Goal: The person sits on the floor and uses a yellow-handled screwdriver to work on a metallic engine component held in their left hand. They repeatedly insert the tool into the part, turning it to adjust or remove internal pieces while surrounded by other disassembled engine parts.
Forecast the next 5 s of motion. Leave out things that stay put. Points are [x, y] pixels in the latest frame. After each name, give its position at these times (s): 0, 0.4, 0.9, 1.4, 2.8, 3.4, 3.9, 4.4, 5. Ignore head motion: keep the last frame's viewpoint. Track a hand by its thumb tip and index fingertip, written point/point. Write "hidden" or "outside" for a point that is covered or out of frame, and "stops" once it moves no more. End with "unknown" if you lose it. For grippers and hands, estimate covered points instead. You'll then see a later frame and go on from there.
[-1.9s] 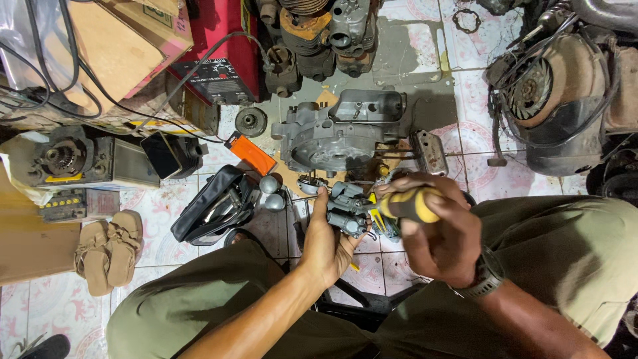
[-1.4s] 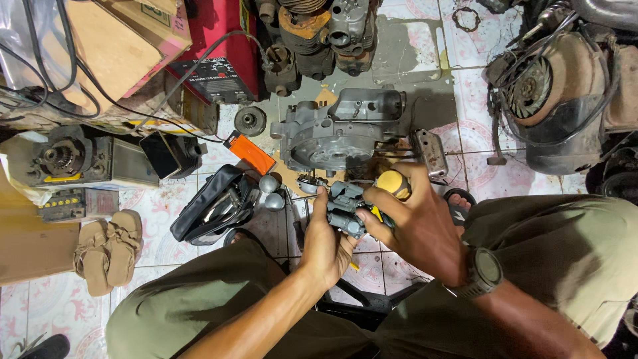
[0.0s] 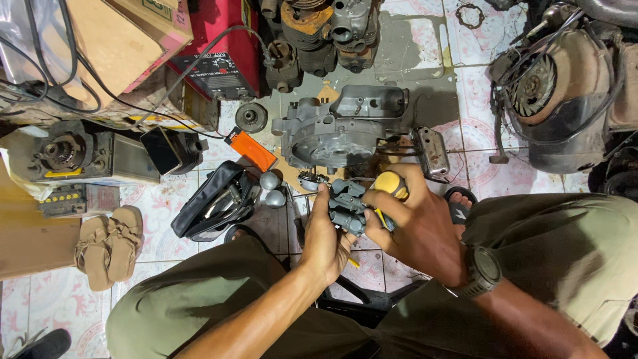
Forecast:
grey metal carburetor body: [347, 207] [347, 207] [347, 207] [345, 206] [340, 204] [338, 205] [338, 204] [327, 201] [312, 186]
yellow and black screwdriver: [387, 186] [387, 186] [389, 185] [388, 186] [378, 194] [375, 197] [374, 197] [361, 199] [346, 184]
left hand: [323, 184]/[344, 193] [322, 183]/[342, 191] [325, 184]/[345, 195] [323, 182]/[342, 191] [321, 179]/[341, 191] [322, 177]/[340, 187] [322, 180]/[340, 189] [312, 184]/[326, 192] [299, 169]/[309, 176]
right hand: [372, 211]/[366, 202] [369, 213]/[366, 204] [367, 216]/[367, 202] [371, 213]/[368, 204] [361, 206]/[362, 202] [362, 210]/[362, 205] [361, 211]/[362, 206] [356, 205]/[353, 202] [342, 191]/[340, 185]

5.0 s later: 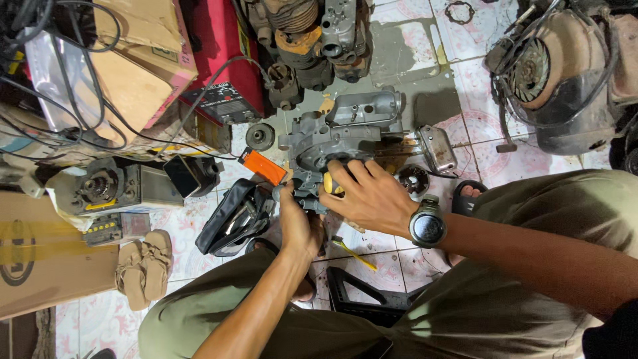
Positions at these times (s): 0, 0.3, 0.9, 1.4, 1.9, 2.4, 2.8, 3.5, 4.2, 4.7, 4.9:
yellow and black screwdriver: [332, 183] [332, 178] [350, 167] [357, 184] [362, 185] [365, 187] [366, 187] [376, 190] [370, 196] [364, 201] [361, 204]
left hand: [294, 176]/[306, 182] [289, 167]/[303, 172] [291, 174]/[297, 181] [292, 179]/[296, 182] [294, 178]/[297, 179] [300, 178]/[302, 176] [304, 178]/[305, 177] [281, 171]/[283, 176] [277, 174]/[281, 185] [292, 184]/[297, 190] [298, 187]/[301, 190]
right hand: [328, 191]/[327, 185] [325, 190]/[328, 181] [341, 188]/[345, 183] [350, 188]/[345, 188] [352, 186]/[346, 184] [358, 186]/[350, 187] [357, 187]/[348, 191] [366, 199]/[369, 192] [357, 215]/[364, 211] [363, 188]/[362, 199] [355, 204]/[363, 222]

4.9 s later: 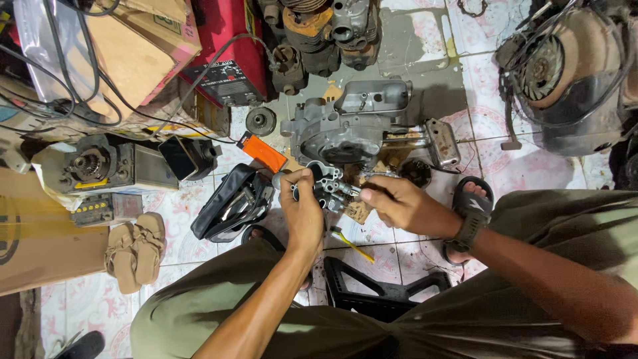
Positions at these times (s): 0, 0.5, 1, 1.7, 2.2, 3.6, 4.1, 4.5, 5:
grey metal carburetor body: [325, 185] [330, 184] [325, 184] [309, 180] [309, 174] [324, 176] [330, 178] stops
yellow and black screwdriver: [373, 193] [381, 196] [383, 196] hidden hidden [409, 158] [403, 183] [396, 190] [394, 187]
left hand: [307, 172]/[310, 177] [311, 169]/[312, 171] [307, 171]/[309, 170] [279, 163]/[288, 175] [281, 154]/[296, 156] [303, 153]/[320, 163] [313, 164]/[320, 163] [316, 170]/[321, 166] [313, 171]/[320, 165]
right hand: [367, 193]/[374, 212] [365, 192]/[364, 204] [366, 192]/[369, 204] [374, 184]/[377, 191] [358, 194]/[365, 199] [399, 179]/[396, 149] [401, 196]/[385, 176] [389, 201]/[375, 181] [383, 198]/[375, 180]

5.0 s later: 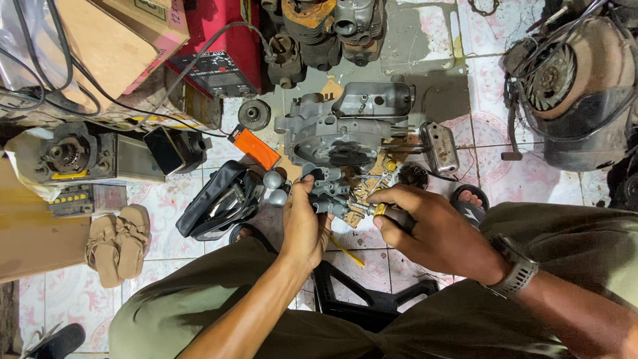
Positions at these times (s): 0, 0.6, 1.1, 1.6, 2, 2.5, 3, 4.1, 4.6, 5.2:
grey metal carburetor body: [328, 192] [328, 191] [328, 192] [330, 195] [329, 196] [341, 198] stops
yellow and black screwdriver: [391, 213] [391, 213] [390, 213] [384, 219] [380, 221] [398, 209] [382, 220] stops
left hand: [304, 185]/[313, 176] [312, 180]/[315, 181] [313, 179]/[316, 183] [315, 180]/[320, 186] [311, 180]/[316, 189] [319, 175]/[335, 180] [317, 183]/[345, 178] stops
right hand: [378, 224]/[371, 203] [378, 222]/[371, 201] [377, 223]/[371, 201] [372, 223]/[367, 210] [374, 225]/[368, 216] [384, 214]/[369, 190] [366, 238]/[383, 201] [374, 238]/[402, 198] [373, 237]/[401, 200] [372, 236]/[388, 201]

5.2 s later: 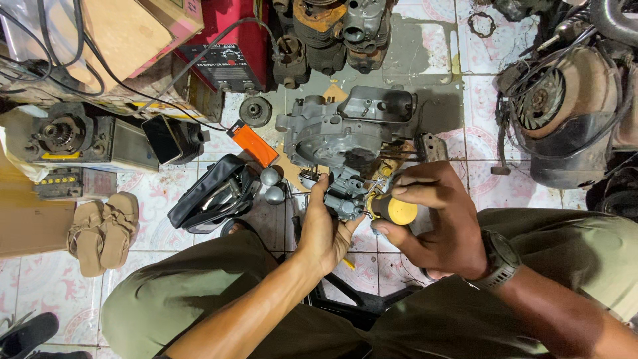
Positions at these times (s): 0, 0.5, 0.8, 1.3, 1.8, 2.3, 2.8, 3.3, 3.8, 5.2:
grey metal carburetor body: [345, 196] [347, 197] [346, 196] [346, 196] [345, 196] [346, 196] [347, 196] [346, 195] [350, 195] [398, 227]
yellow and black screwdriver: [394, 208] [388, 208] [387, 205] [387, 209] [389, 204] [391, 202] [388, 209] [388, 208] [403, 174] [446, 188]
left hand: [325, 176]/[347, 177] [328, 176]/[350, 176] [327, 177]/[348, 177] [326, 175]/[349, 176] [326, 175]/[348, 175] [326, 175]/[349, 174] [328, 175]/[351, 175] [329, 175]/[349, 175] [332, 167]/[357, 172] [416, 255]/[402, 220]
right hand: [381, 226]/[401, 193] [381, 226]/[388, 197] [392, 228]/[386, 190] [382, 230]/[386, 193] [391, 224]/[391, 187] [400, 223]/[389, 182] [385, 232]/[387, 193] [386, 227]/[389, 192] [387, 210]/[367, 175] [422, 223]/[402, 191]

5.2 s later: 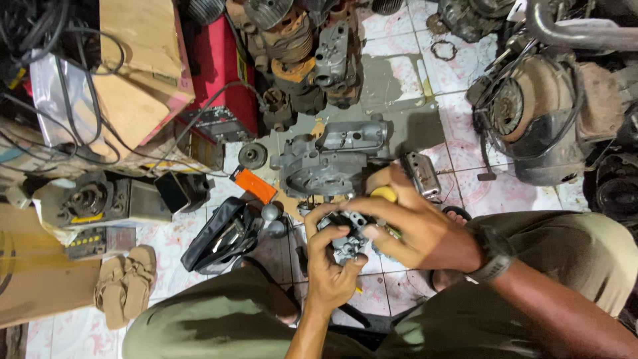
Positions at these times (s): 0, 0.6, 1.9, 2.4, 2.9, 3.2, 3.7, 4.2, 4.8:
grey metal carburetor body: [346, 235] [336, 234] stops
yellow and black screwdriver: [383, 197] [380, 222] [379, 228] [369, 236] [362, 236] [364, 229] [361, 234] stops
left hand: [360, 256]/[347, 229] [348, 256]/[335, 238] [352, 254]/[336, 235] [351, 250]/[336, 232] [348, 251]/[331, 233] stops
right hand: [369, 230]/[348, 205] [373, 238]/[387, 201] [373, 246]/[384, 217] [361, 259]/[366, 222] [362, 259]/[360, 221] [372, 251]/[365, 207] [364, 259]/[362, 216] [362, 260]/[360, 216] [370, 251]/[358, 223]

